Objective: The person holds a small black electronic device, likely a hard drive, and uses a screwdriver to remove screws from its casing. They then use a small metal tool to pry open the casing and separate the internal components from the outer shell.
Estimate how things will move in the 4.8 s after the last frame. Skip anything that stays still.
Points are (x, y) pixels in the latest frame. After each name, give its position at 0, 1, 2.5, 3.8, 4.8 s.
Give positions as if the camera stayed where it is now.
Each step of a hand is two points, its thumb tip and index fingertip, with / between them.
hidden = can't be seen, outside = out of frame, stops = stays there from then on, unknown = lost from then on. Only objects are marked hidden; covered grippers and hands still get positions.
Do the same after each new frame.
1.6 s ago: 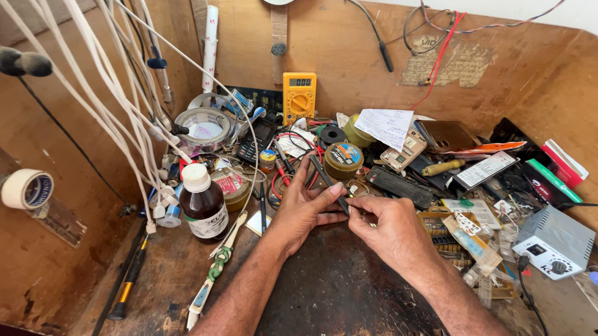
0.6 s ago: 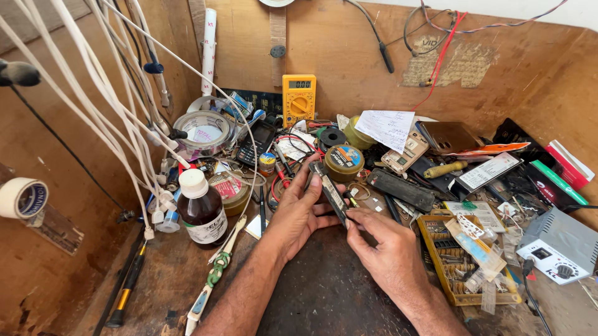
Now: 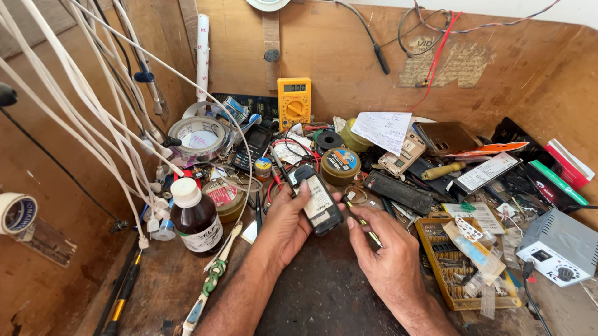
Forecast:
flat metal pry tool with white, blue and yellow wrap: (404, 212) (404, 212) (404, 212) (395, 204) (411, 193)
left hand: (303, 182)/(315, 180) (307, 185)/(315, 170) (330, 196)/(320, 174) stops
right hand: (351, 225)/(353, 210) (350, 228)/(350, 218) (416, 209)/(415, 201) (397, 214)/(406, 206) (408, 189)/(408, 179)

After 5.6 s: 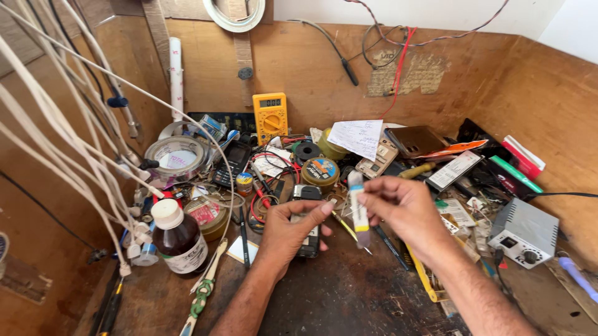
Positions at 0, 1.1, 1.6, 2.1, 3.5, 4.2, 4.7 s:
small black mobile phone with white label: (307, 220) (310, 224) (300, 212) (286, 210) (279, 208) stops
flat metal pry tool with white, blue and yellow wrap: (359, 209) (367, 202) (423, 185) (330, 221) (323, 234) (308, 227) (324, 217)
left hand: (327, 209)/(329, 209) (325, 209)/(327, 205) (301, 199)/(301, 184) (278, 188)/(263, 173) (278, 193)/(262, 173) (275, 191)/(255, 174) (270, 188)/(257, 176)
right hand: (363, 198)/(358, 192) (351, 209)/(355, 214) (406, 183)/(408, 188) (323, 223)/(322, 212) (310, 230)/(311, 217) (307, 227)/(306, 216) (322, 222)/(321, 206)

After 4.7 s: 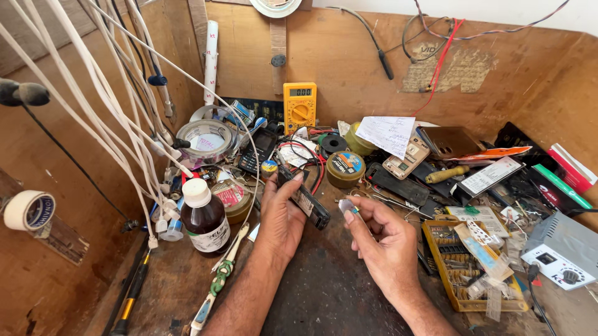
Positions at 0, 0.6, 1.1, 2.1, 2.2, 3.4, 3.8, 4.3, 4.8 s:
flat metal pry tool with white, blue and yellow wrap: (351, 212) (351, 229) (352, 228) (347, 234) (349, 228) (353, 231) (352, 232) (340, 226) (351, 233)
right hand: (348, 217)/(348, 201) (339, 224)/(342, 207) (341, 225)/(343, 208) (336, 225)/(336, 213) (337, 222)/(336, 209) (341, 228)/(341, 211) (339, 229)/(340, 215) (339, 230)/(336, 219) (340, 232)/(338, 221)

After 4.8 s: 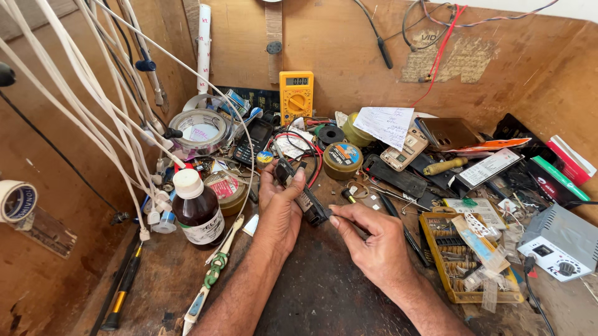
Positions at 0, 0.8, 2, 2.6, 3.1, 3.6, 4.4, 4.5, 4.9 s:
flat metal pry tool with white, blue and yellow wrap: (348, 223) (337, 217) (332, 211) (345, 218) (332, 210) (330, 212) (336, 209) (337, 209) (332, 179)
left hand: (300, 173)/(282, 158) (308, 172)/(288, 154) (304, 172)/(284, 155) (302, 173)/(284, 155) (308, 175)/(289, 150) (308, 175)/(292, 152) (323, 194)/(295, 149) (322, 193)/(295, 148) (326, 196)/(301, 149)
right hand: (336, 222)/(334, 211) (337, 220)/(336, 214) (332, 214)/(331, 210) (331, 219)/(328, 207) (331, 214)/(332, 212) (329, 215)/(328, 215) (336, 212)/(336, 210) (336, 212)/(336, 210) (331, 181)/(330, 173)

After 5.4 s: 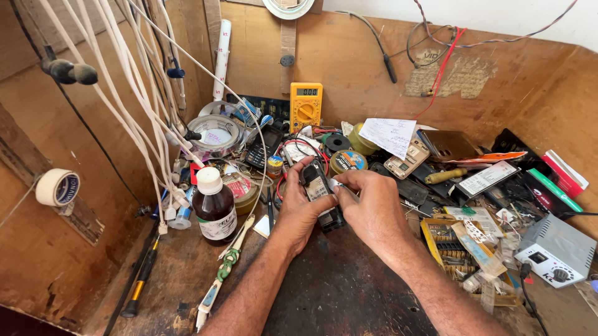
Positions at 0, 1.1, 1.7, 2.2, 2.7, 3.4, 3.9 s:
small black mobile phone with white label: (321, 195) (328, 198) (332, 201) stops
flat metal pry tool with white, blue and yellow wrap: (339, 189) (354, 205) (347, 176) (344, 177) (339, 178) (343, 178) (354, 180)
left hand: (336, 198)/(312, 157) (341, 204)/(319, 160) (349, 207)/(322, 162) (350, 209)/(324, 169) (349, 206)/(320, 170) (349, 208)/(325, 168) (350, 196)/(332, 169)
right hand: (338, 188)/(338, 180) (345, 194)/(341, 187) (346, 177)/(346, 173) (346, 178)/(347, 169) (338, 176)/(339, 174) (342, 180)/(341, 172) (353, 178)/(351, 172)

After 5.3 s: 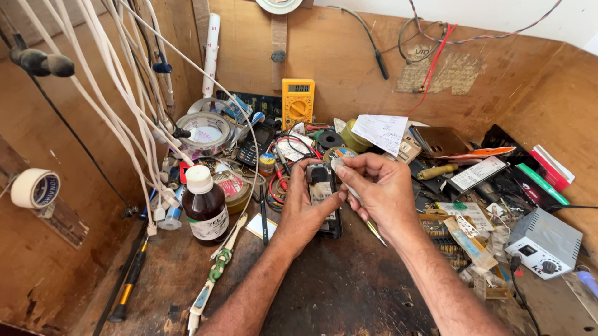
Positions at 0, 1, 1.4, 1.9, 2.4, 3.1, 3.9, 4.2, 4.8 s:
small black mobile phone with white label: (323, 199) (324, 200) (325, 200) (328, 205) (328, 202) (331, 185) (332, 187) (332, 187) (323, 183)
flat metal pry tool with white, blue and yellow wrap: (348, 184) (347, 176) (356, 192) (370, 210) (370, 214) (369, 179) (371, 198) (373, 197) (379, 190)
left hand: (341, 194)/(322, 164) (343, 204)/(327, 168) (344, 205)/(327, 168) (314, 176)/(324, 172) (331, 192)/(331, 162) (356, 204)/(339, 156) (355, 204)/(336, 158) (354, 205)/(337, 159) (347, 193)/(322, 144)
right hand: (341, 169)/(338, 167) (345, 171)/(344, 173) (348, 172)/(346, 172) (365, 194)/(362, 189) (367, 194)/(363, 191) (372, 182)/(370, 173) (360, 189)/(362, 178) (361, 188)/(365, 178) (375, 192)/(380, 178)

